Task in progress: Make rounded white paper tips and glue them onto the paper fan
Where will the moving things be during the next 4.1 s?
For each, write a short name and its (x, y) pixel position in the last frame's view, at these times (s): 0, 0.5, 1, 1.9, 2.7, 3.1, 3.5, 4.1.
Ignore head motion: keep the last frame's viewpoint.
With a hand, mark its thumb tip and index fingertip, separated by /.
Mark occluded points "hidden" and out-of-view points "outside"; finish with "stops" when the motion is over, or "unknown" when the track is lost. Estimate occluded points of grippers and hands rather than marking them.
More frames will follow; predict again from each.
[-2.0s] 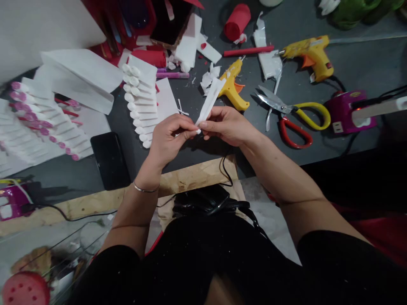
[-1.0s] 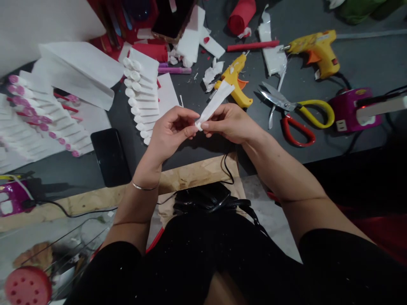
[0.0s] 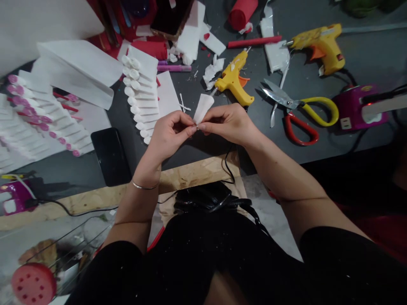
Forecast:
white paper strip: (202, 111) (206, 102) (205, 109) (206, 108) (198, 117) (202, 111) (201, 116) (199, 118)
left hand: (204, 128)/(190, 130) (206, 131)/(200, 124) (207, 133)/(196, 131) (204, 129)/(196, 121) (202, 127)/(191, 129) (204, 127)/(195, 118) (204, 132)/(198, 128) (206, 130)/(192, 130)
right hand: (194, 132)/(199, 130) (200, 123)/(203, 125) (200, 121)/(204, 123) (200, 124)/(204, 125) (192, 128)/(199, 129) (199, 120)/(202, 124) (200, 128)/(202, 128) (196, 125)/(200, 126)

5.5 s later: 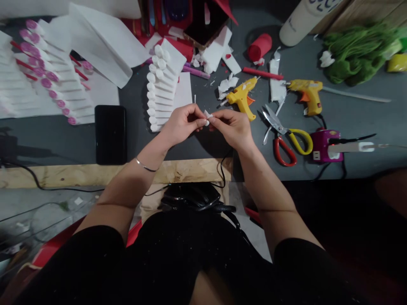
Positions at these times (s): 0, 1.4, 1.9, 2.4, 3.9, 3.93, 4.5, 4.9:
white paper strip: (207, 118) (203, 105) (203, 107) (204, 110) (205, 109) (205, 109) (207, 108) (204, 103)
yellow glue gun: (242, 95) (242, 95) (242, 95) (242, 95) (242, 95) (232, 96) (240, 94) (241, 95)
left hand: (209, 124)/(202, 123) (206, 106)/(198, 109) (206, 102)/(197, 108) (207, 102)/(197, 112) (208, 111)/(198, 111) (207, 110)/(198, 110) (209, 111)/(202, 110) (205, 106)/(198, 106)
right hand: (205, 119)/(207, 122) (200, 111)/(201, 110) (200, 112)/(201, 108) (199, 112)/(201, 107) (228, 86)/(224, 100) (237, 81)/(231, 97) (243, 110)/(249, 101) (239, 108)/(245, 97)

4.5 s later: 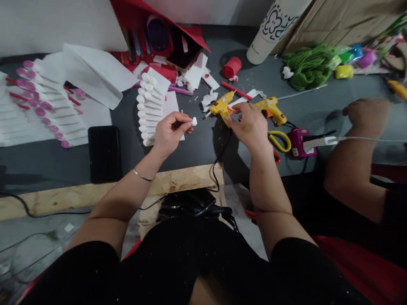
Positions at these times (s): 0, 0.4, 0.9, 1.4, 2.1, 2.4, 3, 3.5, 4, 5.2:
white paper strip: (194, 122) (191, 118) (186, 115) (187, 116) (187, 116) (187, 116) (190, 118) (189, 117) (188, 118) (190, 122)
yellow glue gun: (223, 106) (224, 106) (233, 112) (221, 119) (220, 119) (220, 119) (218, 111) (212, 114) (199, 106) (199, 106)
left hand: (196, 125)/(190, 124) (191, 121)/(186, 121) (186, 120)/(184, 121) (185, 121)/(185, 122) (186, 120)/(185, 124) (185, 120)/(185, 122) (191, 121)/(185, 122) (189, 121)/(182, 122) (186, 121)/(181, 122) (191, 123)/(184, 125)
right hand: (227, 119)/(231, 112) (224, 118)/(228, 108) (235, 122)/(220, 121) (221, 127)/(212, 133) (218, 130)/(210, 134) (218, 129)/(210, 132) (210, 123)/(219, 112) (210, 125)/(216, 112) (184, 123)/(185, 115) (188, 126)/(189, 121)

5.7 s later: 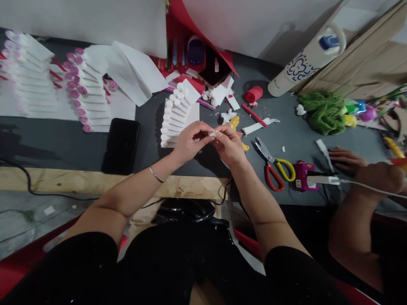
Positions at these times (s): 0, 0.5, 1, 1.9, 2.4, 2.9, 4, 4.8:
white paper strip: (213, 135) (209, 128) (206, 127) (213, 130) (214, 130) (209, 128) (208, 123) (212, 129)
scissors with red and yellow handles: (273, 163) (273, 163) (273, 163) (273, 163) (273, 163) (273, 163) hidden (229, 154)
left hand: (218, 138)/(213, 135) (214, 125)/(205, 130) (210, 124)/(202, 131) (217, 132)/(208, 133) (215, 137)/(212, 130) (214, 132)/(205, 127) (208, 125)/(204, 123) (215, 133)/(207, 129)
right hand: (216, 133)/(213, 133) (216, 133)/(219, 127) (230, 127)/(225, 137) (213, 133)/(211, 129) (215, 131)/(213, 132) (241, 117)/(235, 129) unknown

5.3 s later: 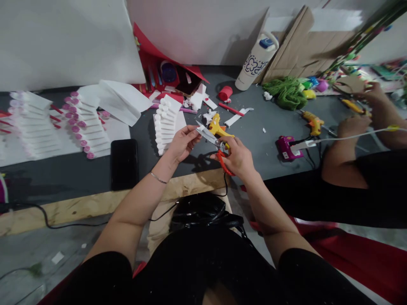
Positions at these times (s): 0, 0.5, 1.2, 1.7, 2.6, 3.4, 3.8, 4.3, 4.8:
white paper strip: (200, 129) (200, 130) (203, 133) (200, 132) (203, 136) (204, 138) (198, 131) (195, 129) (195, 127)
yellow glue gun: (218, 127) (218, 127) (218, 127) (218, 127) (218, 127) (218, 127) (216, 125) (236, 112) (230, 125)
scissors with red and yellow handles: (218, 144) (218, 145) (226, 143) (245, 133) (245, 128) stops
left hand: (204, 129)/(195, 132) (205, 130)/(195, 135) (208, 134)/(200, 135) (202, 132)/(198, 133) (204, 136)/(199, 137) (207, 136)/(199, 140) (201, 130)/(195, 132) (197, 129)/(193, 129) (199, 129)/(193, 129)
right hand: (211, 152)/(217, 143) (213, 154)/(215, 145) (219, 147)/(224, 141) (243, 137)/(245, 131) (200, 135)/(201, 138) (202, 137)/(201, 141) (220, 134)/(219, 123) (228, 122)/(229, 120) (229, 129)/(220, 137)

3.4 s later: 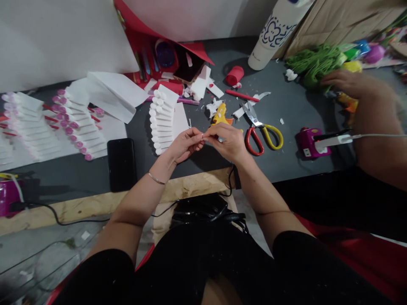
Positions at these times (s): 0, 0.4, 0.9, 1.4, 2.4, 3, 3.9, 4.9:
white paper strip: (203, 136) (197, 129) (194, 125) (194, 124) (193, 124) (192, 124) (190, 123) (194, 125)
yellow glue gun: (220, 115) (220, 119) (245, 103) (235, 123) (223, 134) stops
left hand: (206, 136)/(198, 138) (201, 128)/(194, 130) (197, 126)/(191, 126) (198, 126)/(191, 125) (196, 127)/(188, 125) (196, 127)/(189, 125) (193, 122)/(188, 124) (197, 126)/(191, 125)
right hand: (202, 136)/(200, 140) (224, 129)/(224, 115) (235, 114)/(237, 112) (232, 129)/(223, 136) (207, 148)/(218, 147) (208, 147)/(221, 148) (209, 149)/(218, 144) (208, 147)/(218, 144)

